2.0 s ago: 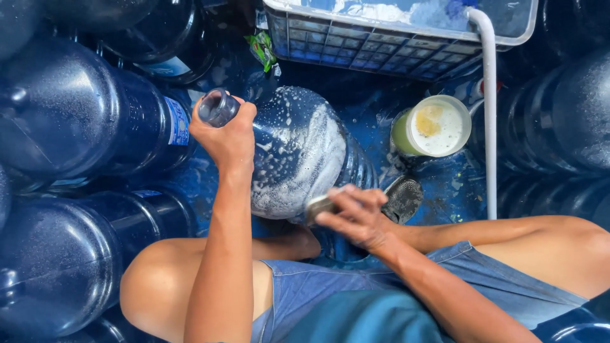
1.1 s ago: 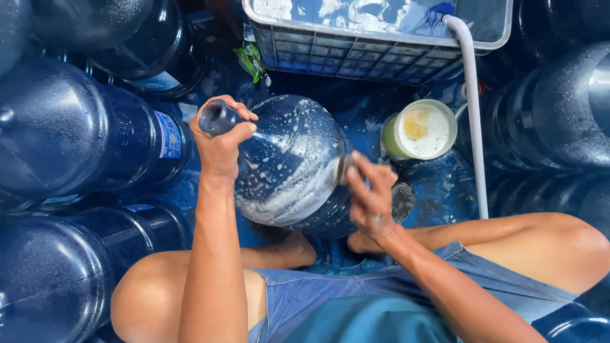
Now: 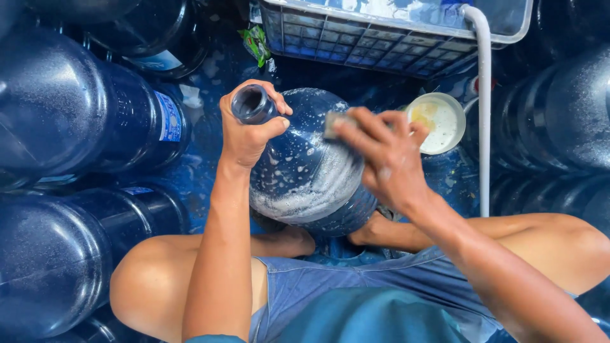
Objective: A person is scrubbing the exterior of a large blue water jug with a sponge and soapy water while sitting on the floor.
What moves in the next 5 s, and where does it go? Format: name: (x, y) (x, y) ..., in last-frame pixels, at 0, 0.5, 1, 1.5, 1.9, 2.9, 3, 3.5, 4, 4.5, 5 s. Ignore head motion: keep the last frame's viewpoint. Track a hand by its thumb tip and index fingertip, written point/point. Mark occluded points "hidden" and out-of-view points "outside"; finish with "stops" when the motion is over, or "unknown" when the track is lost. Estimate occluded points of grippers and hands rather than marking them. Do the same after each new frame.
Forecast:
grey-brown scrubbing sponge: (336, 126) (302, 159) (304, 174) (361, 127) (360, 130) (359, 163) (360, 134) (338, 162) (337, 183) (336, 127) (318, 134)
left hand: (282, 123)/(274, 98) (286, 123)/(279, 99) (283, 123)/(274, 98) (277, 121)/(264, 104) (273, 121)/(255, 103) (271, 130)/(252, 109) (271, 133)/(252, 111) (267, 149)/(255, 124) (269, 158)/(261, 134) (277, 157)/(270, 134) (281, 157)/(274, 132)
right hand: (357, 165)/(329, 138) (345, 197)/(306, 157) (340, 194)/(309, 170) (368, 155)/(361, 129) (366, 156)/(362, 131) (359, 179)/(358, 159) (364, 156)/(363, 132) (360, 184)/(342, 162) (370, 194)/(334, 180) (365, 152)/(322, 134) (361, 148)/(314, 134)

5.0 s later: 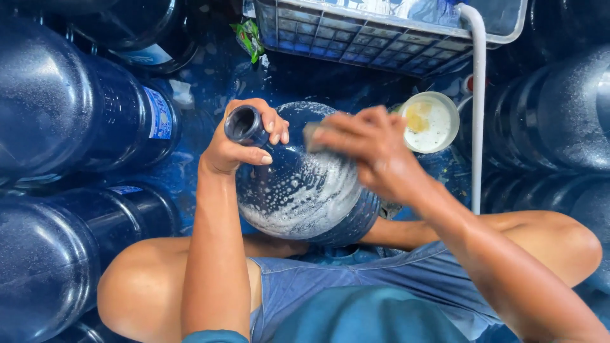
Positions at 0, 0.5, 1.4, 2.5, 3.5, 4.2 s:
grey-brown scrubbing sponge: (316, 137) (365, 175) (350, 190) (347, 195) (326, 165) (355, 132)
left hand: (278, 160)/(271, 135) (293, 112)/(262, 97) (277, 116)/(258, 101) (282, 134)/(261, 110) (292, 143)/(275, 118) (295, 151)/(285, 128)
right hand: (359, 152)/(312, 137) (363, 193)/(363, 176) (352, 211)/(343, 190) (357, 206)/(343, 191) (363, 187)/(324, 169) (385, 161)/(347, 134)

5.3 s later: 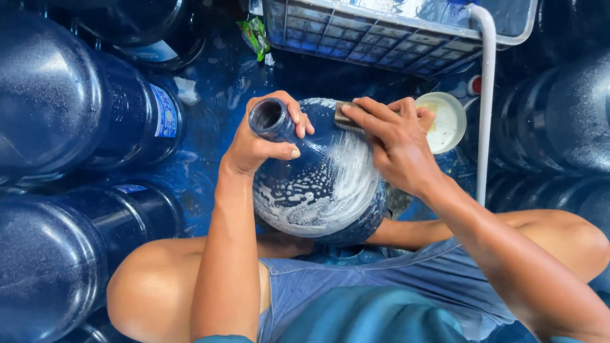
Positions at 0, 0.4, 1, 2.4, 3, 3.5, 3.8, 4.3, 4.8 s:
large blue water jug with red label: (316, 170) (314, 172) (312, 170) (319, 171) (306, 168) (302, 171) (302, 169) (300, 175) (306, 174)
grey-brown scrubbing sponge: (348, 116) (331, 116) (345, 146) (366, 141) (333, 185) (345, 200) (307, 223) (353, 198) (367, 150)
left hand: (296, 155)/(296, 123) (300, 156)/(296, 128) (307, 153)/(303, 125) (296, 123)/(273, 105) (265, 116)/(241, 99) (258, 117)/(232, 100) (260, 117)/(235, 100) (270, 136)/(247, 113) (271, 137)/(250, 112)
right hand: (374, 145)/(340, 120) (358, 145)/(324, 113) (374, 182)/(339, 139) (378, 177)/(362, 143) (355, 199)/(339, 179) (357, 220)/(336, 200) (330, 230)/(305, 224) (362, 222)/(343, 199) (377, 178)/(360, 154)

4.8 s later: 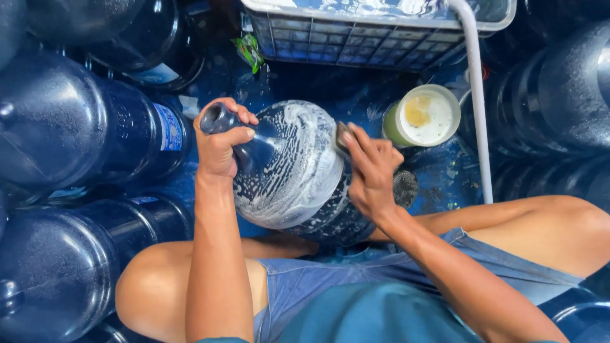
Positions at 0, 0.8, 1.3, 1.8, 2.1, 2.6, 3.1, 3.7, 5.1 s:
large blue water jug with red label: (293, 169) (300, 174) (301, 171) (299, 167) (303, 166) (303, 164) (307, 132) (299, 136) (286, 129)
grey-brown scrubbing sponge: (343, 138) (337, 133) (314, 122) (350, 186) (328, 180) (336, 199) (416, 108) (344, 161) (362, 141)
left hand: (256, 136)/(234, 114) (272, 152)/(256, 128) (272, 152)/(258, 130) (264, 150)/(247, 128) (261, 148)/(243, 128) (253, 144)/(233, 121) (257, 121)/(223, 106) (235, 114)/(205, 109) (209, 100)/(179, 99)
right hand: (356, 165)/(336, 142) (359, 163)/(325, 140) (346, 145)/(302, 120) (353, 193)/(345, 178) (347, 203)/(331, 176) (357, 210)/(330, 201) (417, 120)/(415, 105) (337, 171)/(346, 146) (368, 161)/(359, 143)

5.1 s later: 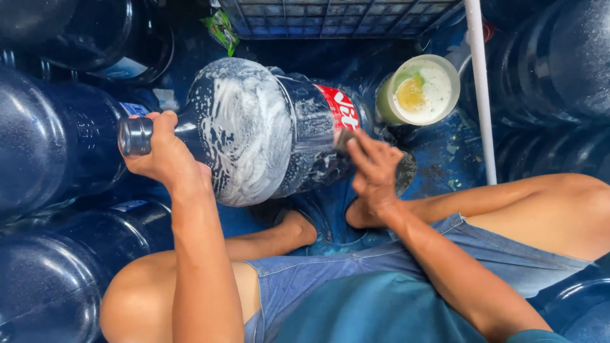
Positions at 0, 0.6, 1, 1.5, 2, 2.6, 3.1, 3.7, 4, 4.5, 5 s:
large blue water jug with red label: (262, 133) (263, 140) (266, 146) (264, 144) (267, 144) (267, 145) (272, 141) (266, 138) stops
grey-brown scrubbing sponge: (345, 140) (345, 140) (302, 91) (321, 120) (350, 128) (341, 125) (320, 130) (344, 136) (308, 135) (310, 150) (326, 151)
left hand: (173, 113)/(140, 115) (174, 114)/(142, 115) (196, 122)/(162, 117) (194, 121)/(162, 113) (197, 123)/(166, 114) (199, 119)/(168, 114) (190, 115)/(161, 115) (174, 118)/(147, 123) (176, 119)/(149, 124) (165, 116)/(141, 123) (167, 118)/(144, 124)
right hand: (353, 161)/(341, 144) (349, 155)/(346, 136) (314, 106)/(307, 88) (330, 139)/(326, 112) (352, 143)/(351, 121) (347, 142)/(346, 120) (324, 151)/(328, 121) (337, 157)/(342, 131) (304, 157)/(307, 128) (329, 186)/(309, 152) (341, 189)/(322, 148)

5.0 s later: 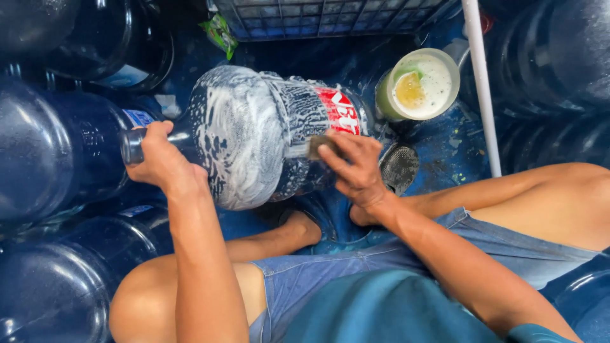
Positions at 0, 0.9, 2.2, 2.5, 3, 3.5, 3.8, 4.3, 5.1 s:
large blue water jug with red label: (259, 137) (267, 145) (265, 137) (263, 136) (263, 143) (259, 135) (264, 152) (265, 149) (272, 141)
grey-brown scrubbing sponge: (321, 147) (338, 97) (310, 135) (308, 135) (325, 125) (284, 137) (309, 105) (291, 133) (306, 81)
left hand: (162, 119)/(140, 125) (176, 131)/(162, 126) (189, 121)/(157, 118) (189, 117)/(156, 113) (196, 122)/(163, 116) (176, 121)/(148, 121) (205, 127)/(170, 114) (196, 114)/(162, 109) (218, 121)/(180, 117)
right hand: (337, 184)/(317, 144) (348, 106)/(339, 94) (316, 156)/(312, 127) (320, 147)/(308, 123) (334, 145)/(318, 129) (309, 153)/(286, 139) (326, 121)/(312, 95) (312, 147)/(300, 125) (320, 95)/(312, 78)

